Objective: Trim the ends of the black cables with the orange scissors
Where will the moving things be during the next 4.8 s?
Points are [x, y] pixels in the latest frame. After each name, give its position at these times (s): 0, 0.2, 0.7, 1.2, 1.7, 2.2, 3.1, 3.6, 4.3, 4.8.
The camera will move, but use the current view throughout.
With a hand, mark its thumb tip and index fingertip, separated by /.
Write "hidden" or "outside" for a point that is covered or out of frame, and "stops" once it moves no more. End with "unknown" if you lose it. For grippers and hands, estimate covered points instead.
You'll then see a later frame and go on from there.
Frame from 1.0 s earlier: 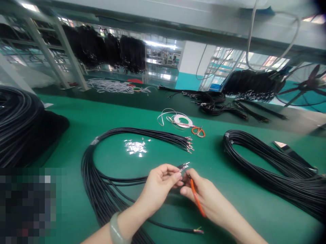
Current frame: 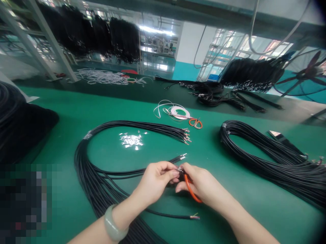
orange-handled scissors: [188, 184] [189, 182] [199, 172] [198, 171] [207, 162] [147, 145] [200, 172] [200, 171] [202, 173] [202, 192]
black cable: [167, 175] [167, 174] [166, 173] [167, 174] [172, 178] [171, 186] [167, 174] stops
left hand: [182, 173]/[180, 173] [182, 171]/[180, 173] [182, 171]/[178, 170] [181, 170]/[182, 172] [187, 179]/[187, 176] [187, 190]/[187, 188] [182, 173]/[179, 172] [183, 173]/[180, 173] [181, 167]/[178, 169] [181, 166]/[179, 169]
right hand: [173, 186]/[182, 180] [175, 190]/[181, 178] [182, 169]/[189, 161] [182, 168]/[189, 160] [191, 157]/[197, 151] [140, 148]/[141, 141] [183, 170]/[189, 160] [183, 170]/[188, 159] [187, 165]/[190, 161] [188, 188]/[189, 199]

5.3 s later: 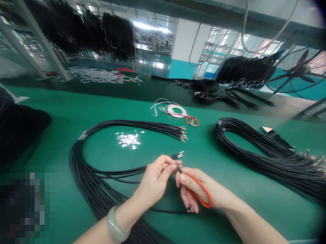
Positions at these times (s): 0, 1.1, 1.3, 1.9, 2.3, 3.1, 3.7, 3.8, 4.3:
orange-handled scissors: [194, 184] [206, 176] [202, 168] [198, 159] [200, 171] [188, 184] [189, 183] [189, 183] [200, 167]
black cable: [165, 171] [159, 171] [178, 220] [175, 226] stops
black cable: [174, 158] [174, 158] [174, 158] [167, 164] [168, 172] stops
black cable: [172, 211] [172, 211] [176, 217] [174, 223] stops
left hand: [176, 164]/[176, 168] [170, 167]/[172, 171] [190, 231]/[198, 230] [178, 169]/[181, 161] [180, 169]/[179, 168] [178, 169]/[178, 168] [179, 169]/[180, 170] [179, 168]/[180, 170] [181, 168]/[179, 172]
right hand: [180, 176]/[179, 187] [190, 188]/[194, 177] [189, 175]/[192, 169] [183, 159]/[189, 150] [186, 170]/[187, 166] [175, 178]/[183, 179] [175, 179]/[180, 180] [175, 181]/[179, 180] [184, 168]/[187, 162]

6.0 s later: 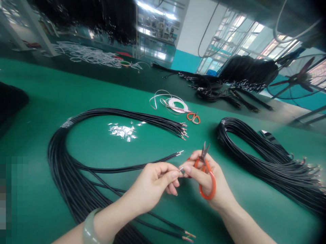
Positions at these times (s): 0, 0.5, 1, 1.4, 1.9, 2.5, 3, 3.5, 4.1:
orange-handled scissors: [205, 171] [205, 173] [202, 173] [201, 172] [198, 172] [200, 169] [201, 164] [177, 152] [189, 140]
black cable: [167, 176] [166, 176] [169, 180] [164, 172] [164, 172] [165, 173] [168, 174] [172, 185] [163, 174]
left hand: [182, 173]/[181, 183] [181, 171]/[181, 183] [185, 181]/[182, 184] [176, 169]/[177, 174] [176, 169]/[176, 173] [177, 169]/[177, 178] [182, 176]/[180, 175] [183, 183]/[190, 182] [177, 172]/[179, 172]
right hand: [186, 167]/[192, 159] [186, 169]/[193, 159] [184, 172]/[190, 165] [182, 168]/[191, 160] [180, 167]/[188, 158] [182, 169]/[187, 158] [184, 159]/[190, 152] [160, 152]/[165, 144] [173, 138]/[177, 133]

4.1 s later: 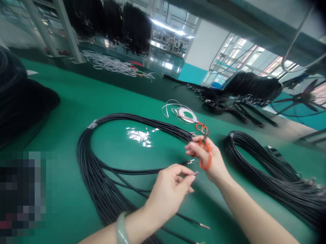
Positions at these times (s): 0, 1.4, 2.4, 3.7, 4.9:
orange-handled scissors: [205, 148] [224, 183] [211, 206] [223, 198] [204, 170]
black cable: [181, 178] [184, 181] [184, 177] [185, 175] [182, 242]
black cable: [158, 171] [158, 171] [158, 171] [158, 171] [181, 164]
left hand: [195, 177]/[196, 177] [197, 175]/[196, 179] [195, 170]/[192, 173] [193, 169]/[190, 173] outside
right hand: [191, 144]/[193, 141] [211, 173]/[210, 169] [196, 190]/[190, 201] [222, 191]/[206, 193] [198, 163]/[199, 159]

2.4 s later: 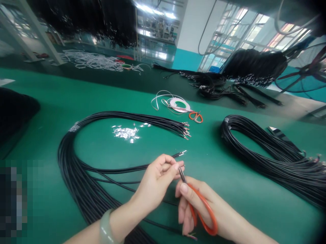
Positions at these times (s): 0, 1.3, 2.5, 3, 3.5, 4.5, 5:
orange-handled scissors: [196, 200] [207, 192] [195, 162] [208, 178] [206, 178] [191, 189] [192, 186]
black cable: [168, 173] [170, 171] [169, 238] hidden hidden hidden hidden
black cable: [174, 157] [174, 157] [172, 159] [170, 181] [169, 173] stops
left hand: [180, 165]/[178, 167] [178, 163]/[176, 168] outside [179, 172]/[186, 172] [182, 172]/[179, 170] [182, 173]/[183, 174] [181, 171]/[181, 177]
right hand: [180, 186]/[177, 196] [203, 185]/[191, 187] [188, 156]/[189, 151] [187, 172]/[191, 164] [189, 171]/[191, 169] [174, 185]/[183, 183] [176, 190]/[182, 184]

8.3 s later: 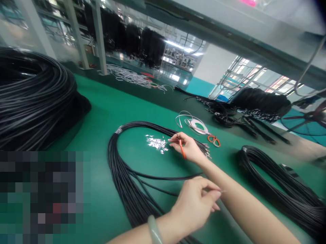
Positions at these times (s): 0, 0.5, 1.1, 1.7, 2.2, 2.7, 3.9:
orange-handled scissors: [182, 148] [242, 190] [240, 201] [240, 191] [238, 190] [228, 186] [244, 193]
black cable: [205, 192] [201, 183] [202, 184] [203, 185] [204, 185] [208, 190] [203, 185]
left hand: [218, 191]/[220, 192] [215, 183]/[213, 186] [211, 180]/[212, 182] [211, 182]/[214, 187] [214, 184]/[216, 189] [214, 188]/[224, 194] [214, 184]/[214, 184]
right hand: [172, 146]/[173, 141] [221, 181]/[226, 177] [220, 187]/[227, 184] [221, 181]/[225, 174] [220, 181]/[222, 172] [219, 184]/[213, 175] [225, 191]/[226, 183]

